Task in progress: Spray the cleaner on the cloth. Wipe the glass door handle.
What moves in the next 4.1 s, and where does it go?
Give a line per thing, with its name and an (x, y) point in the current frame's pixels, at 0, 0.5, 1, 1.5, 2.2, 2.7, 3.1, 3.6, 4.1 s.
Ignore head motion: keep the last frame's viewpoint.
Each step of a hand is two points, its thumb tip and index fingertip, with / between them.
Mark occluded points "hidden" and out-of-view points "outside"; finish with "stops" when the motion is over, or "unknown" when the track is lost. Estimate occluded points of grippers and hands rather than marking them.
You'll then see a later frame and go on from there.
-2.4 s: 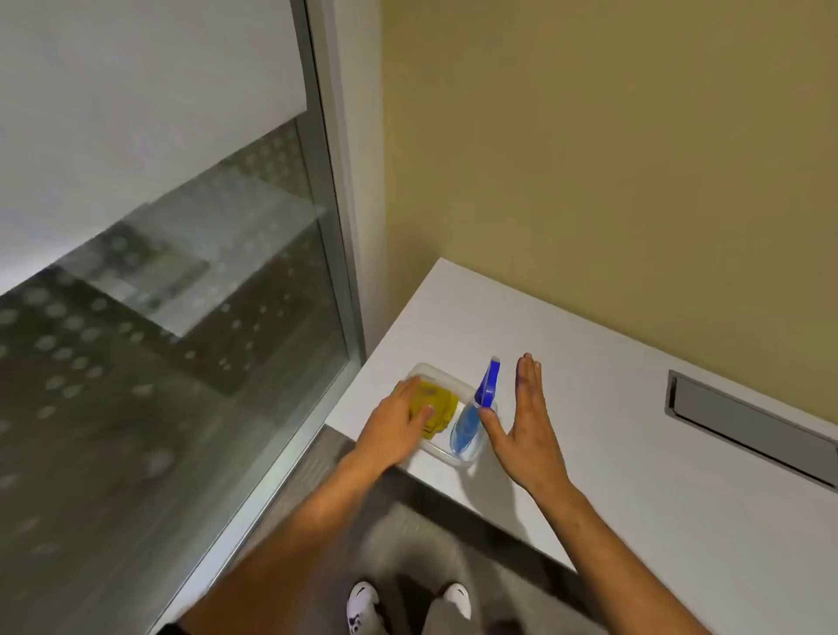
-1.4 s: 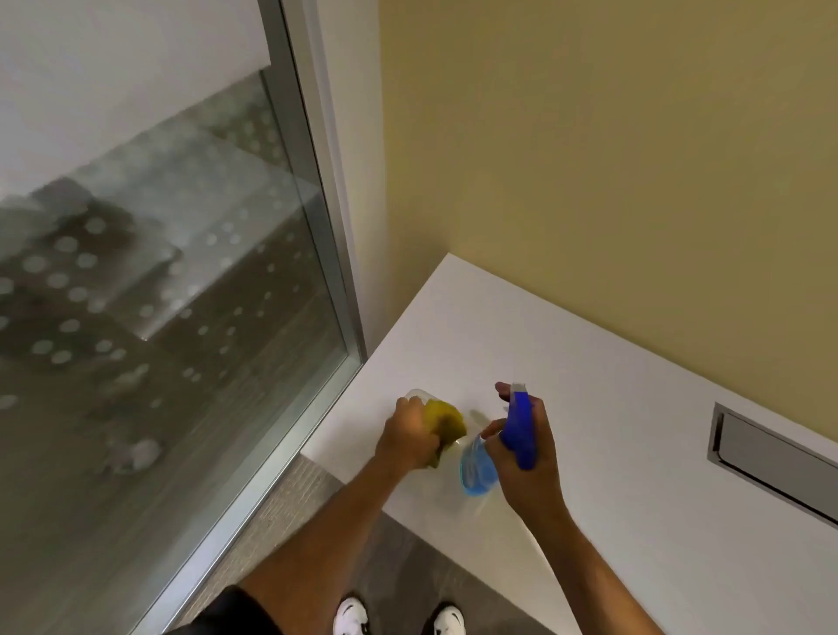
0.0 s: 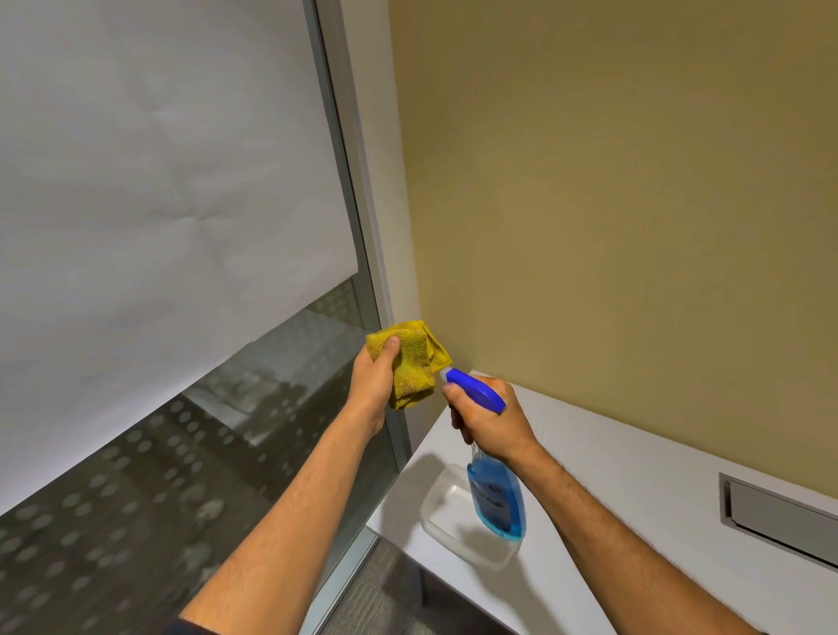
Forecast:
yellow cloth: (411, 361) (413, 361) (418, 363) (427, 403) (408, 467) (333, 533) outside outside outside
blue spray bottle: (487, 461) (490, 454) (486, 443) (481, 474) (486, 514) (494, 497) (494, 497) hidden hidden
left hand: (394, 337)/(401, 334) (394, 338)/(400, 334) (403, 342)/(409, 338) (413, 385)/(419, 382) (392, 450)/(398, 445) (318, 503)/(331, 494) outside outside outside
right hand: (444, 386)/(447, 402) (449, 379)/(452, 396) (451, 368)/(453, 385) (454, 435)/(463, 420) (467, 498)/(482, 463) (330, 506)/(344, 450) outside outside outside

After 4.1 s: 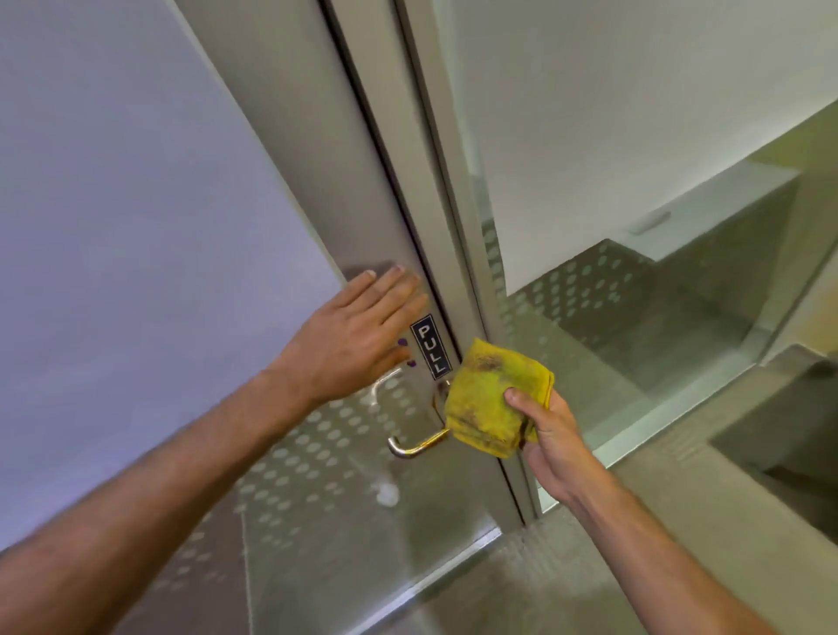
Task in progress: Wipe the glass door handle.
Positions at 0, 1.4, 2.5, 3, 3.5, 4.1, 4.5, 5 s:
yellow cloth: (496, 397) (458, 404) (402, 464) (417, 425) (461, 438) (429, 415) (448, 457) (425, 424)
left hand: (404, 339)/(408, 287) (384, 393)/(406, 284) stops
right hand: (498, 395)/(500, 371) (466, 436)/(457, 402) (416, 470)/(413, 454) (413, 460)/(427, 416) (450, 451)/(460, 432) (397, 445)/(441, 409) (439, 465)/(459, 442) (412, 452)/(440, 415)

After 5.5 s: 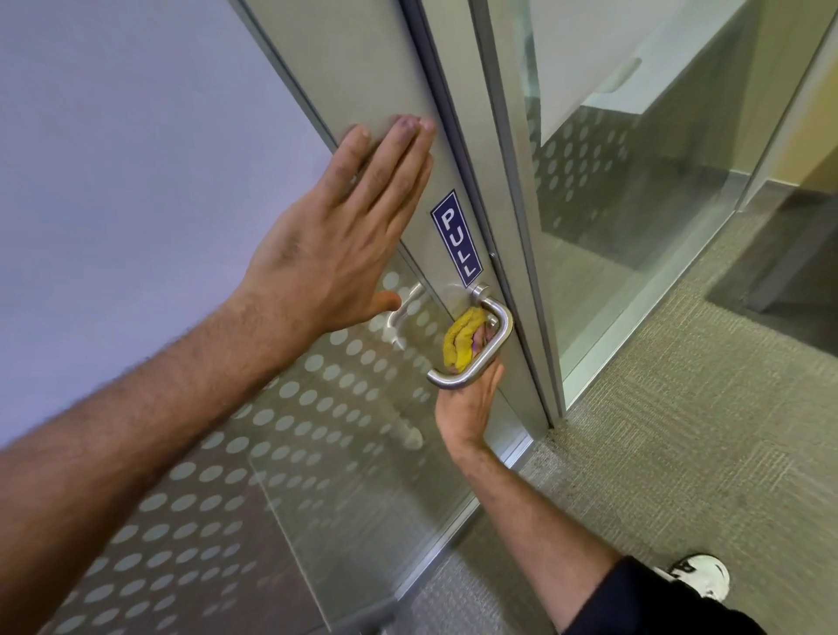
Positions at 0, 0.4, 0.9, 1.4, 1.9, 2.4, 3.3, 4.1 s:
yellow cloth: (465, 338) (537, 287) (432, 340) (506, 316) (445, 398) (486, 380) (468, 308) (697, 311)
right hand: (436, 381)/(476, 333) (526, 310)/(560, 267) (445, 370)/(447, 315) (516, 334)/(507, 301) (463, 398)/(457, 382) (496, 379)/(479, 371) (478, 348)/(457, 312) (708, 301)/(695, 279)

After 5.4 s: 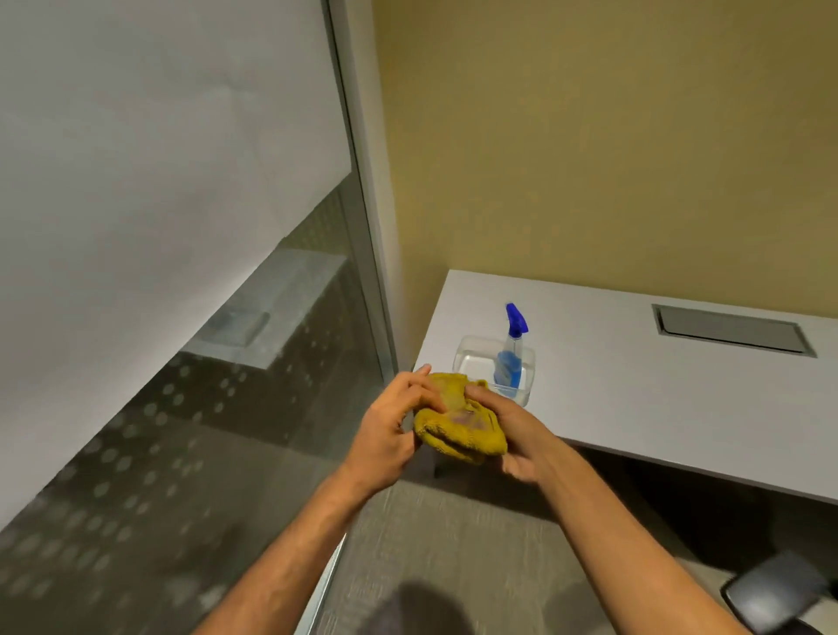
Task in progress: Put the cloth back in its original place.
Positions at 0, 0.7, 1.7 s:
yellow cloth: (458, 418) (477, 338) (478, 353)
left hand: (446, 426)/(448, 411) (469, 343)/(460, 323) (471, 359)/(470, 356)
right hand: (458, 392)/(441, 394) (474, 340)/(496, 321) (478, 365)/(476, 356)

